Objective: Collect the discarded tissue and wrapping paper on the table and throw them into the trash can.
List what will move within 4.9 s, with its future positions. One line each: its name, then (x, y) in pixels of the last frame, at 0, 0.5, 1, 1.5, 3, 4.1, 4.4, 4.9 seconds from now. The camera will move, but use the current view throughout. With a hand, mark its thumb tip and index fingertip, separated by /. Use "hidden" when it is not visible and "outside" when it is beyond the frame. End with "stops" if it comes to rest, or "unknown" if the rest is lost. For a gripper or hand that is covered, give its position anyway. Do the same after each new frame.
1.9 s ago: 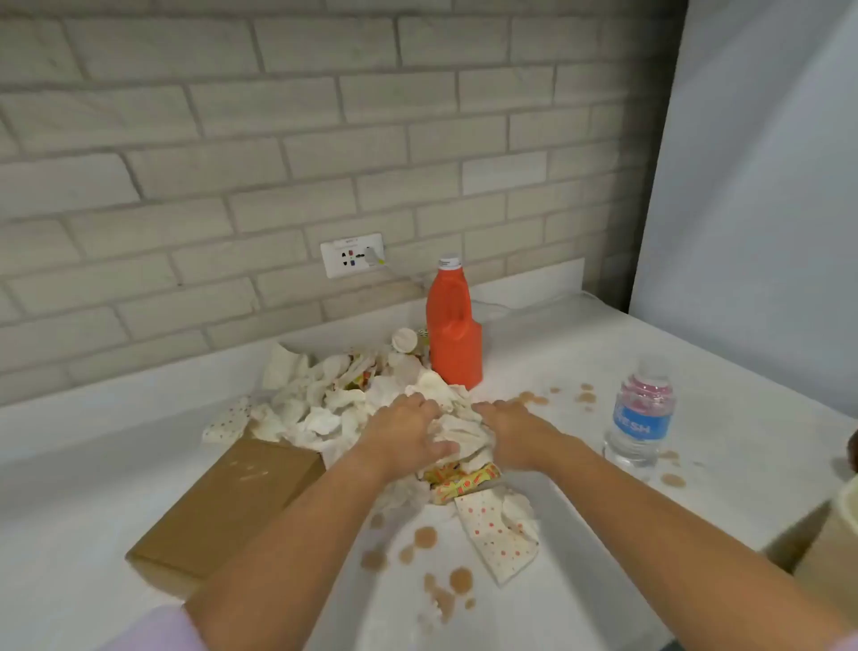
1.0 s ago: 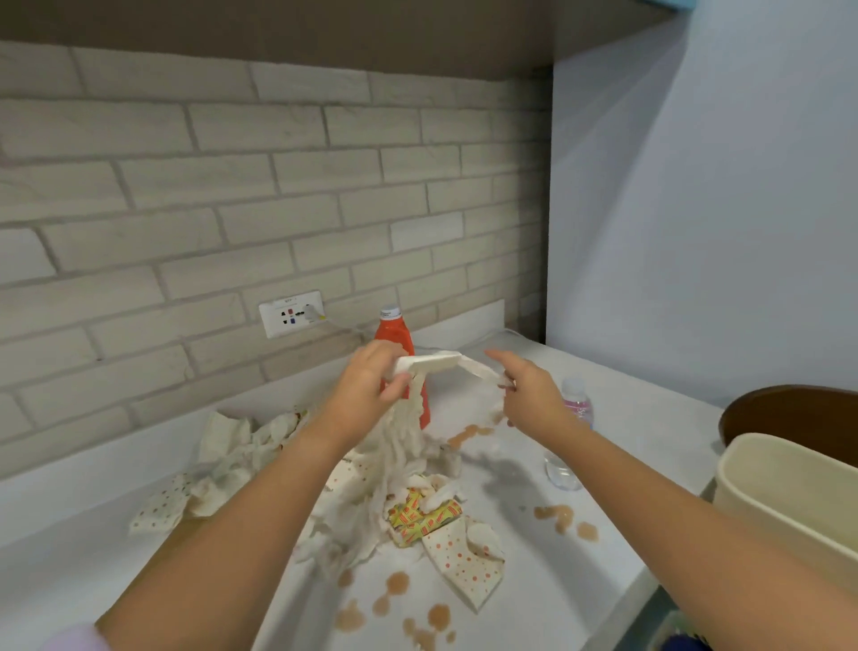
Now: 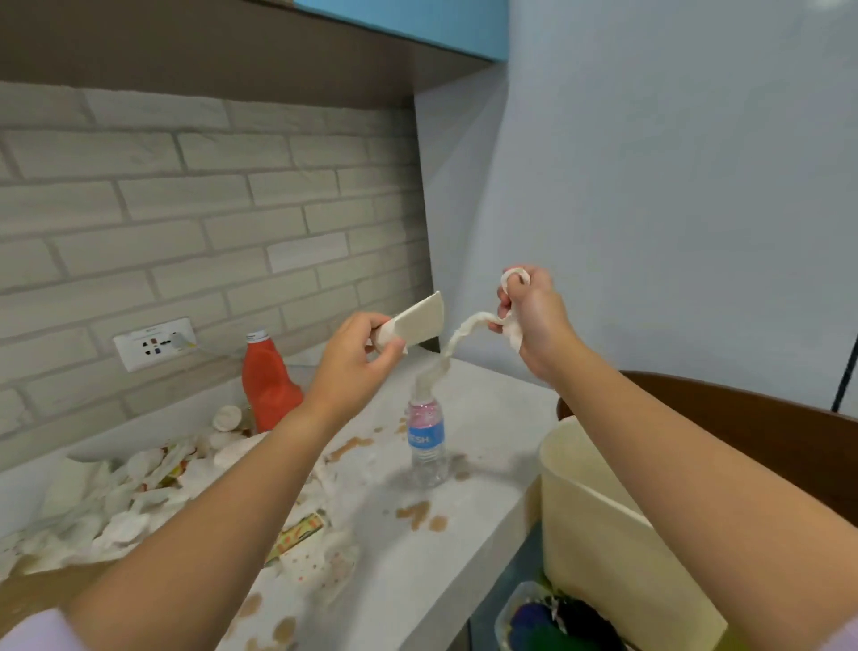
flattened white paper cup: (413, 322) (616, 382) hidden hidden hidden hidden hidden hidden
thin twisted tissue strip: (480, 319) (656, 439) hidden hidden hidden hidden hidden hidden
colorful yellow wrapper: (296, 534) (296, 534) (296, 534) (296, 534) (337, 384) hidden hidden hidden
flattened polka-dot paper cup: (323, 564) (323, 564) (323, 564) (323, 564) (372, 458) hidden hidden hidden
left hand: (399, 340)/(398, 327) (605, 386)/(600, 376) (581, 417)/(573, 411) (368, 442)/(370, 446) (330, 395)/(325, 392) (587, 441)/(587, 423) (483, 445)/(492, 438) (252, 514)/(255, 495)
right hand: (511, 287)/(502, 277) (657, 408)/(636, 412) (640, 412)/(620, 417) (413, 454)/(394, 456) (378, 448)/(383, 425) (658, 440)/(632, 434) (520, 428)/(509, 432) (325, 478)/(314, 469)

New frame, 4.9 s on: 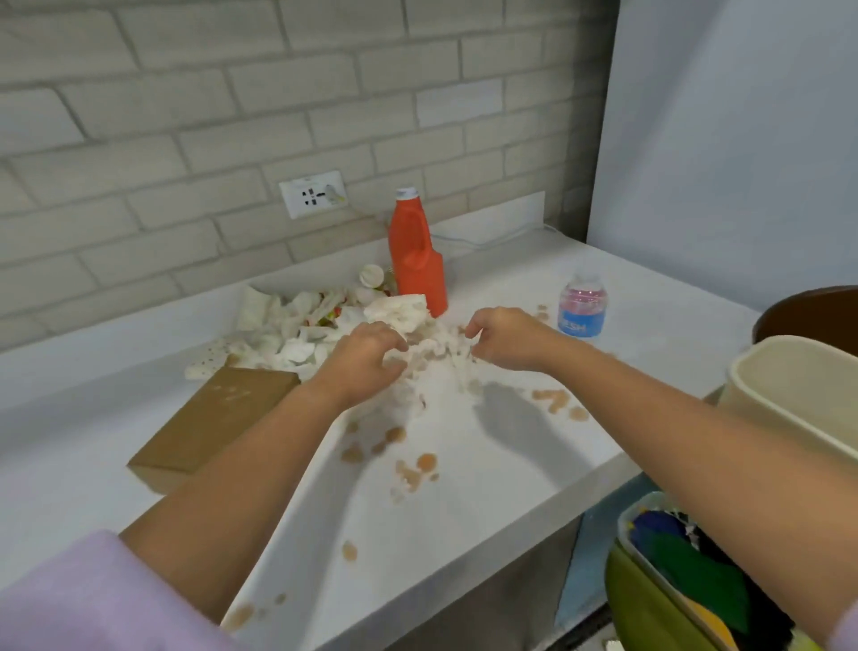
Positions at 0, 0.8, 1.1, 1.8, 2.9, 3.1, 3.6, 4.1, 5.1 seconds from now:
large crumpled tissue wad: (416, 338) (378, 349) (372, 332) (381, 301) (481, 258) (527, 227) outside outside hidden
left hand: (404, 361)/(406, 346) (364, 347)/(363, 348) (321, 312)/(349, 313) (365, 235)/(368, 231) (462, 309)/(485, 288) (486, 274)/(497, 249) (756, 315)/(810, 291) (801, 394)/(826, 383) (469, 336)/(482, 330)
right hand: (476, 344)/(464, 334) (417, 329)/(391, 289) (429, 299)/(424, 292) (435, 306)/(434, 262) (506, 211)/(489, 197) (570, 207)/(558, 192) outside outside (555, 340)/(532, 335)

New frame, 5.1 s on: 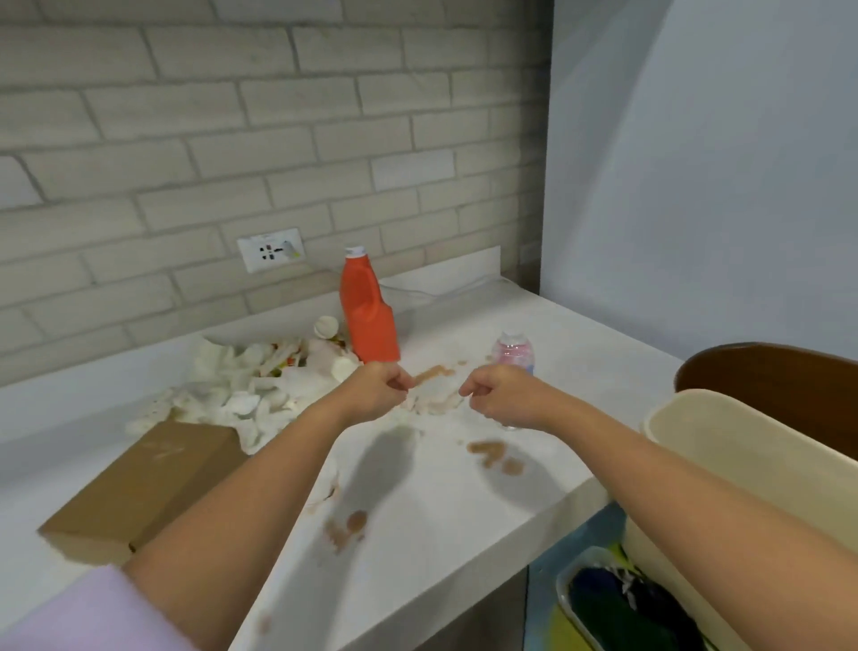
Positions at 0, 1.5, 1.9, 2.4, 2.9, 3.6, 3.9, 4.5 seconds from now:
long twisted white tissue: (343, 368) (340, 368) (365, 304) (429, 293) (703, 307) hidden hidden hidden
small stained tissue scrap: (440, 403) (424, 410) (432, 358) (473, 318) (738, 369) hidden hidden hidden
left hand: (401, 391)/(414, 385) (382, 380)/(392, 378) (368, 274)/(370, 275) (422, 234)/(421, 236) (660, 247)/(664, 248) (712, 405)/(757, 397) (592, 403)/(627, 391) (264, 427)/(300, 405)
right hand: (476, 396)/(459, 390) (430, 416)/(424, 416) (423, 356)/(418, 346) (454, 309)/(448, 288) (734, 347)/(717, 348) (856, 438)/(811, 429) (687, 399)/(659, 393) (368, 422)/(364, 411)

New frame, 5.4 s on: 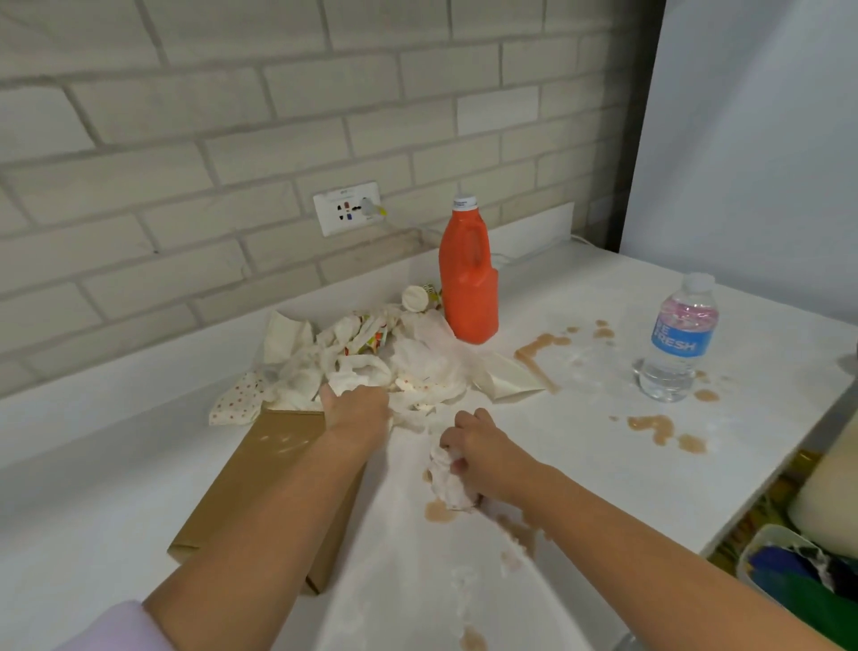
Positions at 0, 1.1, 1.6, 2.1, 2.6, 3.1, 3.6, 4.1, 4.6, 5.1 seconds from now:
narrow white tissue piece: (359, 376) (697, 237) outside outside hidden hidden hidden hidden hidden hidden
damp crumpled tissue: (449, 479) (647, 395) outside outside hidden hidden hidden hidden hidden hidden
translucent plastic wrapper: (426, 349) (426, 349) (426, 349) (426, 349) (426, 349) (426, 349) (426, 349) (434, 321) (507, 276) (830, 254)
white paper cone: (505, 377) (505, 377) (505, 377) (505, 377) (505, 377) (505, 377) (505, 377) (487, 367) (553, 332) outside
left hand: (369, 411)/(381, 413) (666, 256)/(706, 227) outside outside outside (591, 380)/(605, 364) (454, 365)/(432, 321) (434, 344)/(431, 342) (514, 303)/(498, 311) (843, 310)/(822, 316)
right hand: (459, 455)/(447, 446) (657, 381)/(643, 370) outside outside outside (658, 386)/(629, 382) (488, 394)/(493, 351) (524, 359)/(512, 359) (597, 327)/(588, 330) outside

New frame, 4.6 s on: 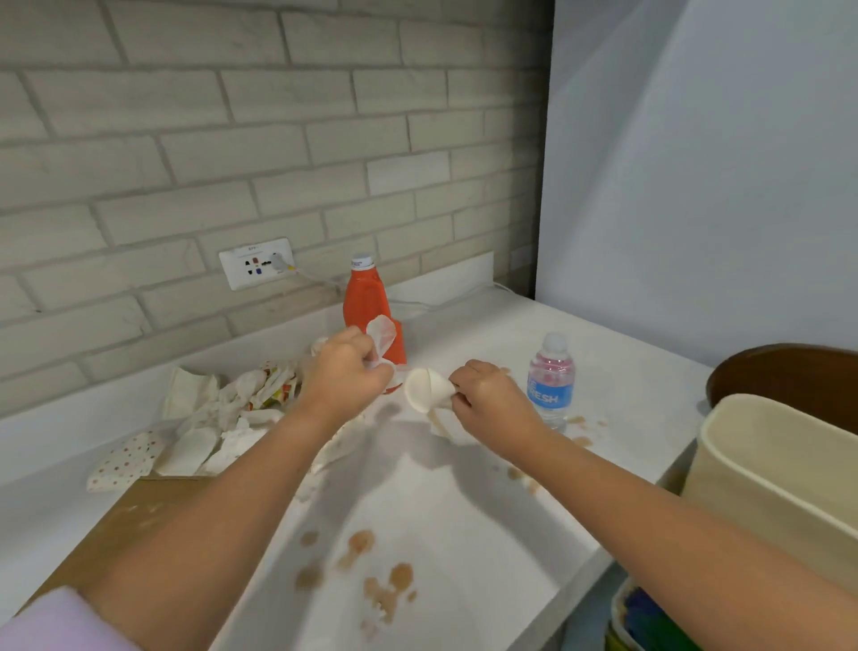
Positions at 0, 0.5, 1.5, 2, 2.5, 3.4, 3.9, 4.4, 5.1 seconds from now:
translucent plastic wrapper: (381, 338) (638, 329) hidden hidden hidden hidden hidden hidden hidden
white paper cone: (429, 389) (708, 376) hidden hidden hidden hidden hidden hidden hidden
polka-dot paper piece: (342, 440) (342, 440) (342, 440) (342, 440) (342, 440) (342, 422) (436, 366) (784, 383) outside
small white tissue piece: hidden hidden hidden hidden (329, 458) (380, 434) (488, 388) (831, 400) hidden
left hand: (385, 365)/(368, 373) (639, 376)/(622, 381) (748, 442)/(732, 412) (414, 441)/(415, 417) (292, 420)/(295, 400) (345, 415)/(344, 390) (432, 362)/(442, 342) (758, 373)/(791, 353) (818, 416)/(807, 429)
right hand: (462, 386)/(458, 387) (762, 387)/(737, 377) outside/(807, 427) (476, 422)/(448, 415) (326, 471)/(321, 436) (405, 429)/(388, 414) (530, 359)/(498, 366) outside outside/(854, 429)

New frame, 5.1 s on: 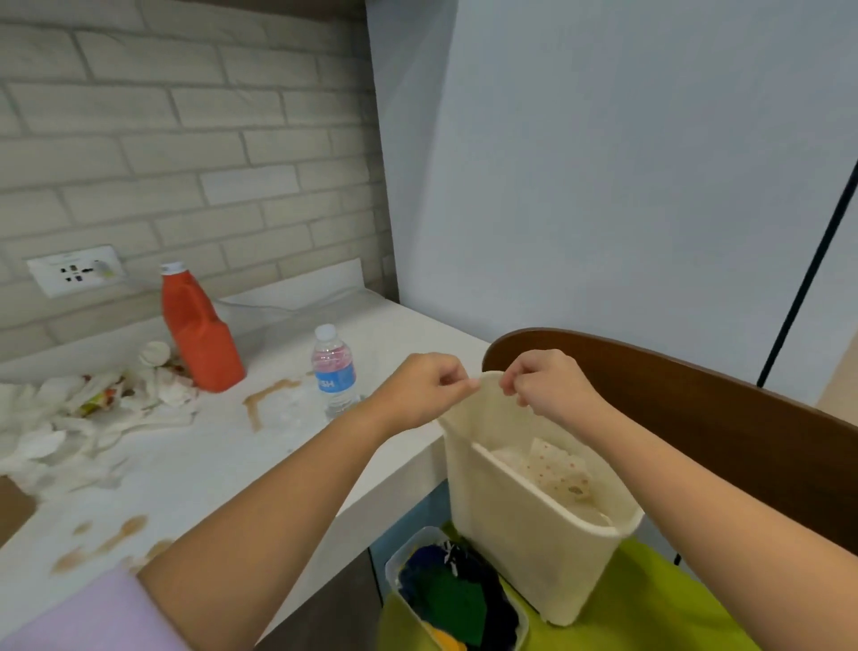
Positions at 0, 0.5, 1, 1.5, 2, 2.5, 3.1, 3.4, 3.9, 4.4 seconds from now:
long crumpled white tissue: (67, 454) (67, 454) (67, 454) (96, 464) (75, 440) (125, 355) (153, 360) (175, 352) (194, 320) (405, 329)
left hand: (478, 378)/(472, 390) (193, 429)/(211, 414) (65, 452)/(72, 421) (92, 479)/(93, 468) (87, 419)/(85, 420) (117, 314)/(113, 318) (143, 306)/(138, 305) (158, 307)/(151, 298) (185, 305)/(184, 294) (376, 305)/(381, 292)
right hand: (524, 379)/(500, 387) (262, 402)/(240, 402) (129, 441)/(127, 419) (132, 454)/(108, 423) (152, 429)/(148, 422) (153, 407)/(162, 341) (195, 412)/(181, 381) (186, 344)/(227, 319) (193, 361)/(202, 364) (461, 344)/(445, 350)

